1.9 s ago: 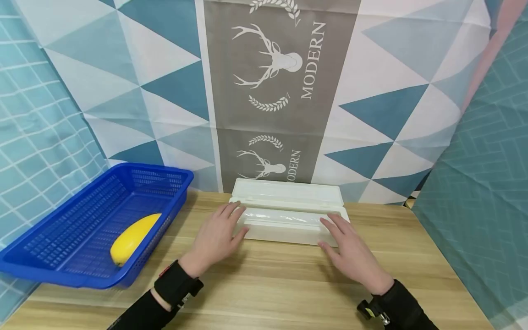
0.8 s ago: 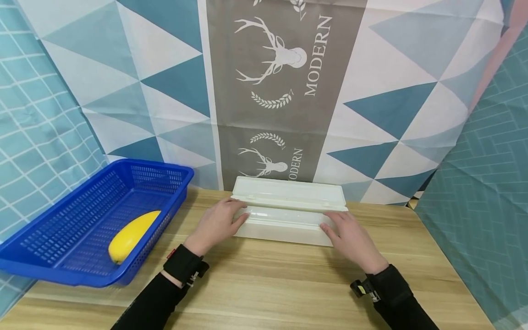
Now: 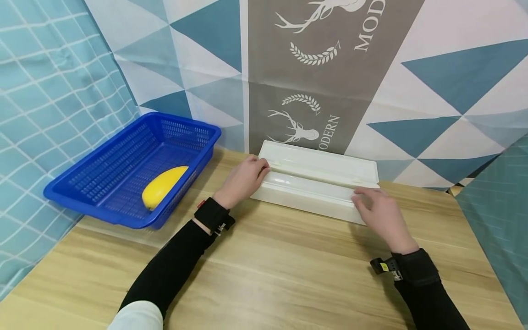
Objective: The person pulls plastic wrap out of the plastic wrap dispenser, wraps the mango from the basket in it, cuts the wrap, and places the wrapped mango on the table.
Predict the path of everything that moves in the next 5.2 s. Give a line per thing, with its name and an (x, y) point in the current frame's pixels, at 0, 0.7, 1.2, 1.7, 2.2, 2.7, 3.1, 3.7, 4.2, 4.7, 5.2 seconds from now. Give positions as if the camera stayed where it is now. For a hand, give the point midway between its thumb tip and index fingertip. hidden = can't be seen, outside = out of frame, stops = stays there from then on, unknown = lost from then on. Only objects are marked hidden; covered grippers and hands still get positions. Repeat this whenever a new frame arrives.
clear plastic wrap sheet: (310, 187) (311, 189) (312, 187) (315, 185) (317, 182) (318, 181) (319, 179) stops
left hand: (264, 171) (267, 170) (265, 170) (265, 168) (265, 165) (264, 163) (264, 162) stops
right hand: (351, 196) (354, 195) (359, 193) (365, 192) (369, 191) (372, 191) (375, 191) (379, 190) (383, 190) stops

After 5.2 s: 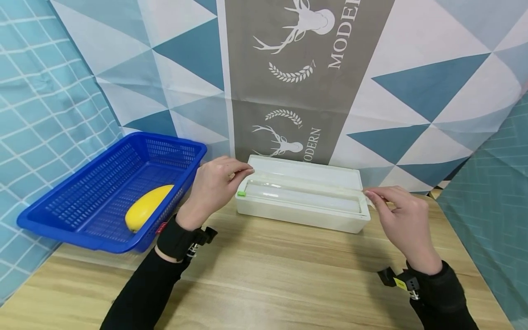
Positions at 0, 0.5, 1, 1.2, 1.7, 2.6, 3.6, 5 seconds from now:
right hand: (367, 196) (366, 195) (367, 197) (368, 197) (370, 195) (373, 195) (378, 195) (386, 194)

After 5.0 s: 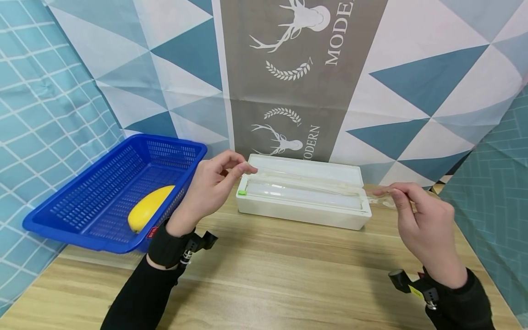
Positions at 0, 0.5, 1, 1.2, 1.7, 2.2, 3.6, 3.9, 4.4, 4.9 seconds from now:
clear plastic wrap sheet: (311, 187) (312, 187) (313, 187) (313, 187) (313, 188) (314, 189) (314, 195) (314, 198) (308, 210) (307, 228)
left hand: (242, 167) (242, 168) (241, 168) (240, 168) (239, 168) (238, 168) (235, 176) (235, 186) (222, 221) (220, 247)
right hand: (384, 190) (387, 190) (389, 190) (391, 191) (393, 192) (398, 194) (405, 202) (408, 208) (403, 232) (395, 267)

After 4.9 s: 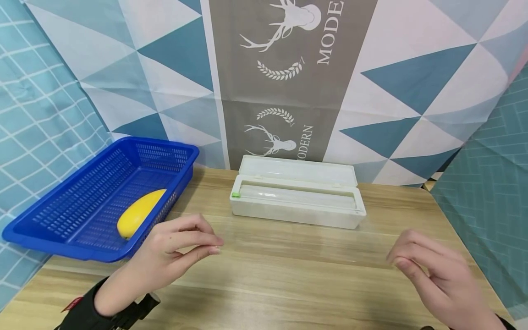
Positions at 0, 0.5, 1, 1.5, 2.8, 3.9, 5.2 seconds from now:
clear plastic wrap sheet: (302, 229) (297, 246) (294, 256) (293, 261) stops
left hand: (213, 252) (213, 278) (219, 293) (218, 301) (217, 306) (214, 310) (150, 193)
right hand: (391, 267) (376, 298) (363, 313) (355, 317) (336, 313) stops

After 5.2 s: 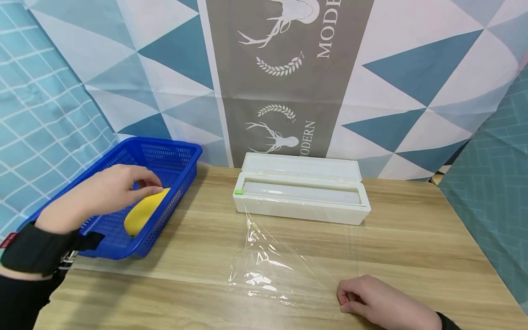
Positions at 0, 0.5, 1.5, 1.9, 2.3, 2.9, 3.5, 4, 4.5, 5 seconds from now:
yellow mango: (144, 211) (144, 211) (141, 216) (138, 215) (143, 184) (205, 198) (274, 242) (295, 268) stops
left hand: (154, 192) (159, 186) (152, 203) (151, 206) (154, 186) (215, 198) (286, 250) (306, 278) (308, 281) (310, 279)
right hand: (339, 311) (338, 310) (340, 311) (340, 311) (340, 311) (340, 311) (340, 311) (338, 310) (338, 310) (349, 319)

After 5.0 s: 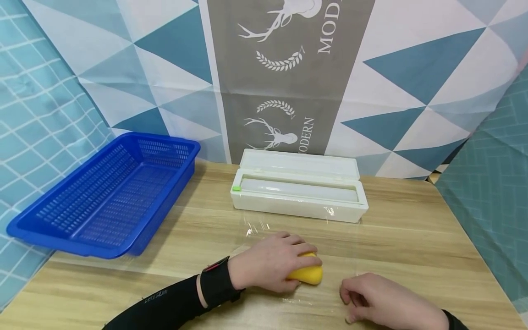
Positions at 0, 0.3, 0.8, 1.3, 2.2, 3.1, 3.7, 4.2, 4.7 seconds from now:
clear plastic wrap sheet: (294, 259) (294, 259) (294, 259) (295, 260) (286, 256) (285, 255) stops
left hand: (307, 276) (307, 276) (307, 276) (307, 275) (309, 261) (307, 260) (288, 230) (232, 215) (244, 244)
right hand: (344, 315) (361, 285) (349, 265) (345, 302) (317, 281) (296, 261) stops

